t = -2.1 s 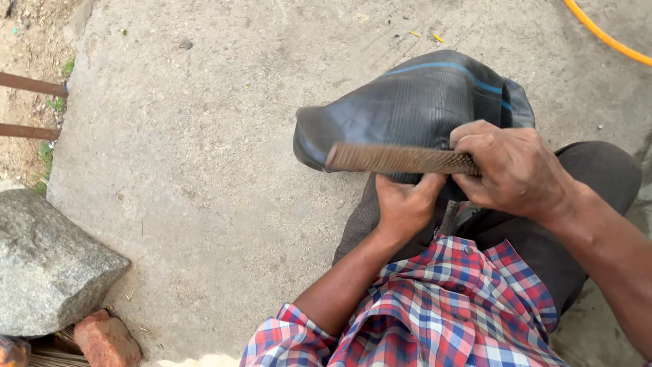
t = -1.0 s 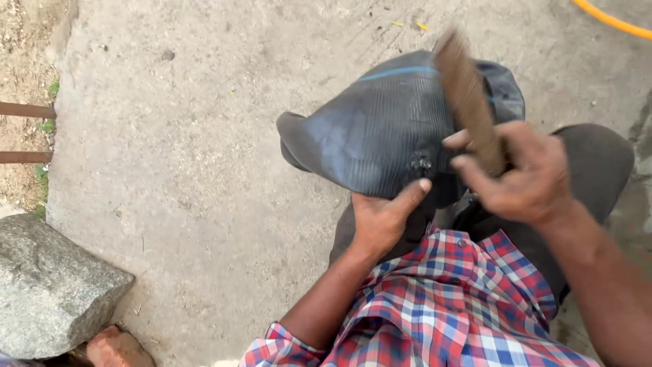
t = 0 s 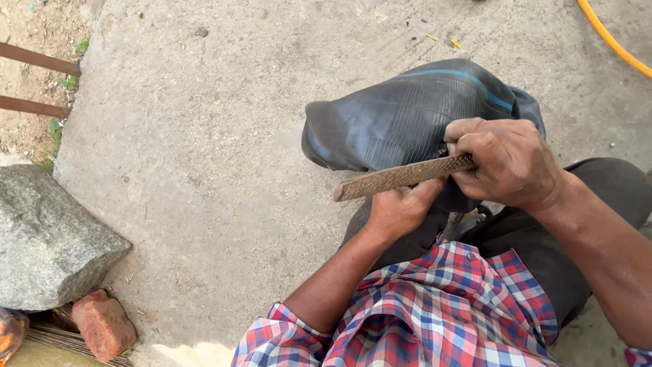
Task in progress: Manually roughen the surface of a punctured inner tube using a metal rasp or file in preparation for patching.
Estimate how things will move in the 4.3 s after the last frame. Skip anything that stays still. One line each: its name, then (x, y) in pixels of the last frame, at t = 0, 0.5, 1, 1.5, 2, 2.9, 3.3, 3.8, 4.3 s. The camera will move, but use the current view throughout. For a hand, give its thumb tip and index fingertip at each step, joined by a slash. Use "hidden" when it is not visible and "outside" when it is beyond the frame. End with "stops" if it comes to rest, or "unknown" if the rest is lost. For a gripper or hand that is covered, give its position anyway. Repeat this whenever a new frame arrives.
black rubber inner tube with blue stripe: (423, 117) (422, 136) (435, 129) (423, 130) (424, 120) (415, 131) (426, 137) (427, 131) (428, 126)
rusty metal rasp: (423, 171) (462, 165) (499, 159) (462, 167) (461, 181) (498, 119) (465, 120) (489, 130) (486, 141)
left hand: (441, 176)/(442, 168) (439, 187)/(426, 152) (400, 138)/(400, 135) (423, 182)/(417, 158) (411, 179)/(409, 157) (418, 183)/(410, 150) (426, 186)/(421, 159) (428, 179)/(426, 158) (432, 180)/(430, 160)

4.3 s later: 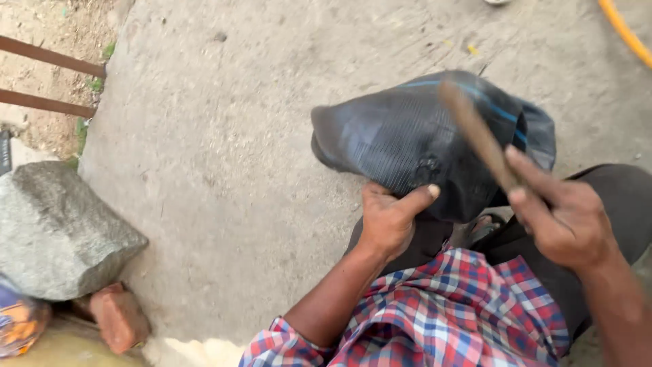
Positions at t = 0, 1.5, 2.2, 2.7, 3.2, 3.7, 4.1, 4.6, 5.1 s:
black rubber inner tube with blue stripe: (430, 138) (464, 133) (455, 128) (451, 132) (447, 129) (446, 131) (445, 129) (445, 128) (449, 120)
rusty metal rasp: (489, 153) (563, 175) (575, 169) (574, 173) (579, 174) (578, 173) (589, 186) (579, 178) (564, 116)
left hand: (433, 192)/(432, 171) (438, 220)/(453, 231) (432, 203)/(420, 173) (440, 203)/(433, 175) (443, 191)/(438, 172) (440, 185)/(436, 184) (437, 183)/(433, 179) (425, 172)/(418, 160) (416, 197)/(403, 174)
right hand: (485, 172)/(477, 133) (514, 192)/(529, 193) (519, 185)/(545, 185) (531, 183)/(550, 185) (542, 176)/(561, 182) (541, 174)/(561, 182) (552, 165)/(579, 170) (533, 174)/(554, 179) (510, 126)/(549, 117)

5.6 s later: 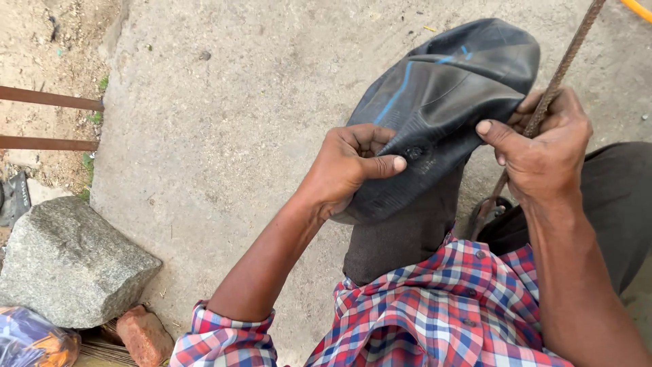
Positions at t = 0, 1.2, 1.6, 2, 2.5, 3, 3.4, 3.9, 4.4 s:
black rubber inner tube with blue stripe: (433, 107) (399, 39) (390, 62) (396, 91) (406, 108) (415, 120) (404, 108) (397, 107) (395, 114)
rusty metal rasp: (545, 102) outside (527, 103) (511, 72) (519, 177) (474, 214) (464, 216) (450, 205) (473, 189)
left hand: (401, 164)/(403, 142) outside (335, 91)/(350, 79) (388, 102)/(398, 93) (400, 168)/(409, 185) (420, 192)/(415, 196) (417, 189)/(421, 180) (415, 189)/(416, 201) (410, 191)/(414, 190)
right hand: (483, 118)/(517, 113) (608, 115)/(645, 111) (494, 154)/(514, 132) (448, 128)/(509, 93) (479, 201)/(497, 180) (472, 253)/(486, 206) (478, 259)/(488, 226) (479, 244)/(491, 210) (490, 217)/(492, 181)

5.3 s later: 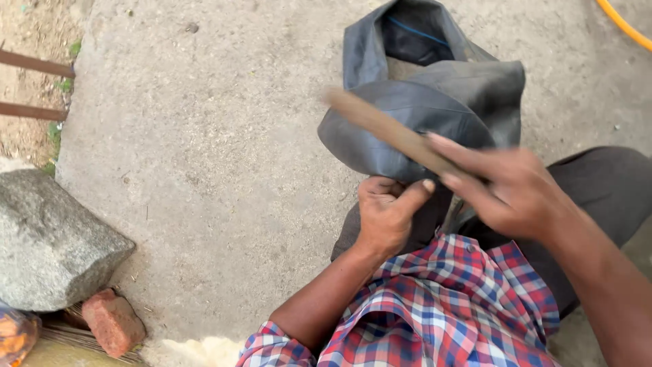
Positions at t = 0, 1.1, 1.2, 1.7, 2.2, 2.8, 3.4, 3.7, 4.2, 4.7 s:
black rubber inner tube with blue stripe: (423, 102) (412, 112) (414, 115) (417, 109) (413, 116) (419, 99) (443, 97) (451, 96) (444, 105) (438, 105)
rusty metal rasp: (407, 143) (416, 123) (470, 140) (465, 163) (445, 181) (392, 110) (501, 156) (488, 129) (503, 105) (520, 111)
left hand: (430, 190)/(431, 189) (419, 187)/(422, 189) (415, 188)/(416, 190) (420, 189)/(423, 185) (426, 191)/(428, 190) (427, 190)/(429, 193) (420, 145)/(441, 134) (446, 153)/(464, 139) (462, 167)/(465, 172) (465, 164)/(468, 150)
right hand: (459, 187)/(448, 146) (449, 178)/(436, 138) (498, 189)/(491, 149) (500, 193)/(495, 152) (486, 204)/(478, 164) (440, 169)/(434, 128) (503, 217)/(522, 180) (492, 194)/(515, 157) (504, 173)/(527, 137) (511, 175)/(535, 138)

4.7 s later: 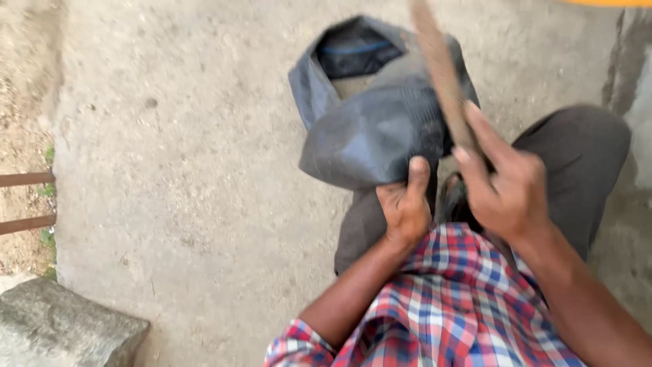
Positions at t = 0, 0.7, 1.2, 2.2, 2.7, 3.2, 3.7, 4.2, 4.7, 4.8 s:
black rubber inner tube with blue stripe: (382, 110) (394, 105) (400, 118) (398, 108) (388, 101) (337, 12) (383, 96) (391, 131) (377, 116) (382, 120)
rusty metal rasp: (450, 97) (484, 149) (547, 92) (520, 73) (495, 79) (605, 88) (528, 90) (438, 104) (403, 76) (421, 71)
left hand: (422, 156)/(422, 143) (379, 143)/(406, 143) (422, 224)/(416, 206) (393, 172)/(381, 162) (356, 112)/(347, 121) (317, 13)/(323, 23) (317, 104)/(326, 101) (379, 153)/(392, 159) (410, 172)/(403, 170) (403, 176)/(397, 174)
right hand: (461, 154)/(471, 116) (460, 160)/(461, 160) (507, 92)/(523, 92) (474, 77)/(500, 73) (464, 73)/(470, 73) (552, 102)/(562, 111) (493, 104)/(493, 103) (413, 87)/(416, 94) (351, 32)/(366, 21) (325, 36)/(346, 13)

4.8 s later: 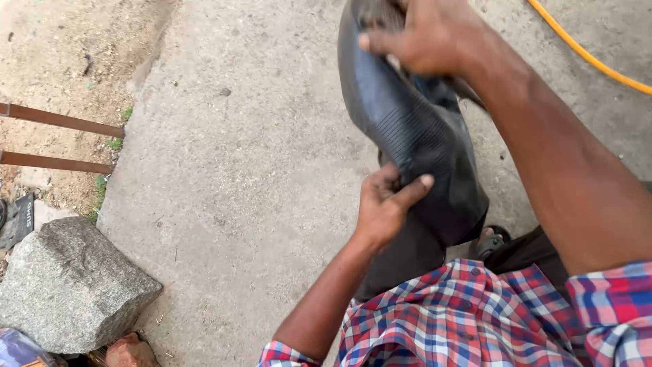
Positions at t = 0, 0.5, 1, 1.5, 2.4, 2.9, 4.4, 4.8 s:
black rubber inner tube with blue stripe: (418, 127) (421, 128) (414, 115) (413, 107) (416, 115) (412, 119) (410, 112) (408, 113)
rusty metal rasp: (464, 90) (459, 180) (448, 198) (447, 182) (443, 184) (436, 161) (409, 138) (410, 123)
left hand: (427, 182)/(422, 181) (416, 176)/(416, 167) (421, 178)/(418, 174) stops
right hand: (383, 43)/(406, 27) (442, 207)/(461, 204) (471, 231)/(471, 200) (464, 211)/(464, 180) (466, 207)/(466, 175) (452, 202)/(453, 169) (433, 168)/(441, 146) (431, 165)/(443, 140)

